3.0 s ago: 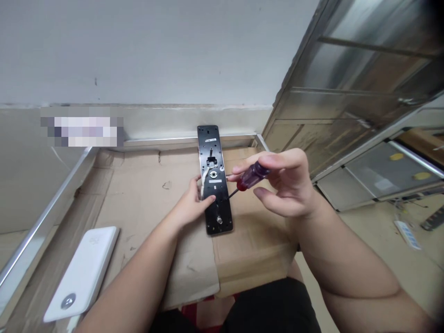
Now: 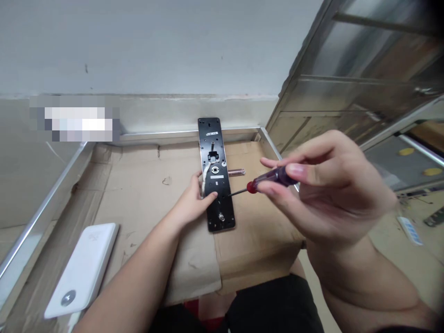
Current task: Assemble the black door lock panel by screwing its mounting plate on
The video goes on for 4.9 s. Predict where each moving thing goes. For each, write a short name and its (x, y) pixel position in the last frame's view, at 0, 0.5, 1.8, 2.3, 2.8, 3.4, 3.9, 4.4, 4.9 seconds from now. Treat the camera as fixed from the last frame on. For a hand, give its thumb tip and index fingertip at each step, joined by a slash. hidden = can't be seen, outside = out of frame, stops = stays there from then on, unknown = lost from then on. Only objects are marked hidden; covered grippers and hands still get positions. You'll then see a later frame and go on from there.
purple-handled screwdriver: (262, 184) (264, 185) (262, 183) (262, 179) (259, 178) (260, 183) (257, 182) (259, 184) (273, 171)
left hand: (217, 192)/(204, 170) (220, 202)/(203, 171) (220, 202)/(203, 170) (220, 202)/(203, 171) (219, 202)/(202, 171) (219, 202)/(203, 170) (219, 201)/(202, 170) (219, 202)/(203, 170) (218, 196)/(198, 166)

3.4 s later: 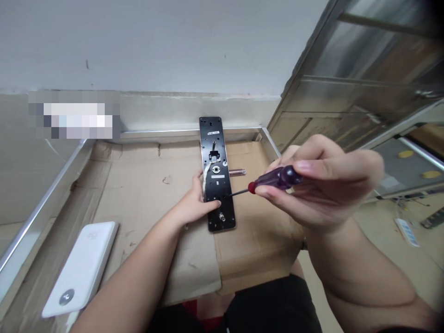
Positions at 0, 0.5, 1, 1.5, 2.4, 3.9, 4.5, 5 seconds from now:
purple-handled screwdriver: (264, 183) (261, 183) (263, 185) (277, 172) (258, 223) (254, 220) (254, 221) (294, 166)
left hand: (219, 202)/(204, 170) (220, 201)/(203, 170) (220, 202)/(203, 170) (219, 196)/(198, 165) (209, 174)/(212, 176) (206, 173)/(208, 177) (206, 172)/(208, 176) (221, 225)/(227, 216)
right hand: (258, 195)/(293, 174) (260, 196)/(287, 171) (257, 187)/(261, 175) (288, 168)/(311, 139) (223, 222)/(221, 224) (220, 223)/(218, 226) (221, 222)/(218, 225) (295, 150)/(313, 155)

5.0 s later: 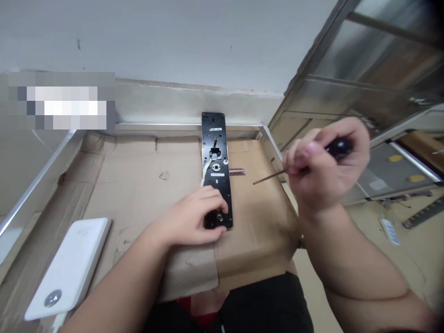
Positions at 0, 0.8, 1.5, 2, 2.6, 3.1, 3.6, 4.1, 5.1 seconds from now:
purple-handled screwdriver: (302, 165) (295, 167) (280, 180) (276, 179) (275, 176) (276, 177) (275, 173) (279, 175) (302, 158)
left hand: (220, 224)/(227, 214) (226, 218)/(224, 222) (227, 219)/(224, 223) (227, 219)/(222, 224) (227, 219)/(224, 222) (228, 219)/(223, 222) (227, 219)/(226, 222) (227, 219)/(226, 221) (226, 220)/(227, 206)
right hand: (305, 148)/(322, 155) (314, 160)/(333, 148) (291, 199)/(293, 173) (283, 190)/(297, 123) (333, 165)/(297, 159) (339, 185)/(292, 167) (344, 157)/(297, 157) (352, 173)/(299, 163) (360, 120)/(333, 136)

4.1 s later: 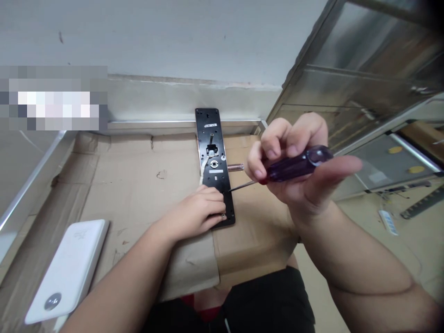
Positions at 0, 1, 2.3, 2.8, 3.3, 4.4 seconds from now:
purple-handled screwdriver: (277, 173) (302, 154) (257, 189) (257, 191) stops
left hand: (226, 217)/(225, 219) (225, 218)/(226, 204) (219, 214)/(220, 211) (216, 212)/(218, 212) stops
right hand: (358, 169)/(299, 159) (365, 109)/(335, 129) (230, 192)/(228, 193) (230, 194)/(230, 193) stops

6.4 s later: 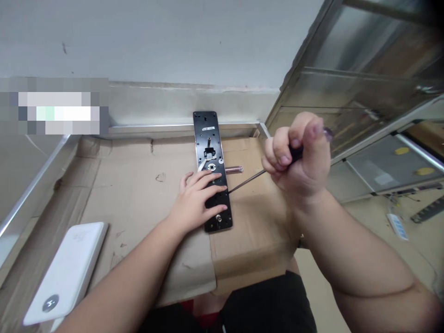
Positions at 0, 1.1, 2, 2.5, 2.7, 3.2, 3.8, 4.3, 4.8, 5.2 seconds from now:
purple-handled screwdriver: (283, 161) (269, 185) (261, 175) (287, 174) (284, 171) (295, 145) (282, 147) (285, 141) (282, 142) (286, 85)
left hand: (225, 207)/(225, 190) (225, 207)/(226, 192) (224, 201)/(228, 192) (224, 201)/(228, 193) (224, 200)/(227, 194) (226, 194)/(224, 196) (227, 196)/(229, 196) (159, 178)/(153, 177) (192, 155)/(186, 148) (212, 164)/(205, 156)
right hand: (321, 115)/(297, 146) (287, 196)/(281, 176) (314, 158)/(251, 180) (373, 154)/(294, 170) (394, 150)/(295, 167) (381, 92)/(313, 131) (342, 99)/(294, 132) (336, 100)/(297, 130) (320, 108)/(294, 126) outside/(321, 37)

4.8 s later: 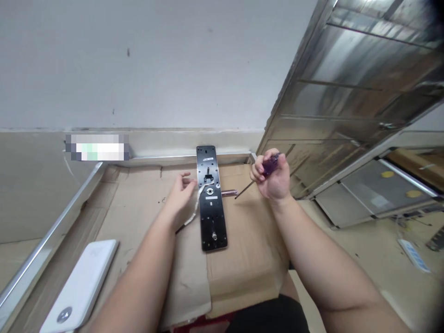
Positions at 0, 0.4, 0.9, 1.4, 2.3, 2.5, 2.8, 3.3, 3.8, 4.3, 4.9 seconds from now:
purple-handled screwdriver: (261, 174) (257, 140) (206, 114) (206, 118) (206, 120) (211, 120) (211, 120) (211, 121) (211, 122) (210, 124) (209, 125)
black door lock panel: (211, 197) (209, 198) (213, 215) stops
left hand: (195, 181)/(190, 175) (211, 188)/(206, 182) (217, 197)/(208, 191) stops
right hand: (282, 153)/(269, 162) (280, 107)/(273, 116) (203, 66)/(213, 81) (203, 74)/(201, 91) (208, 81)/(209, 94) (216, 81)/(213, 94) (211, 81)/(207, 96) (212, 81)/(209, 95) (212, 83)/(207, 91) unknown

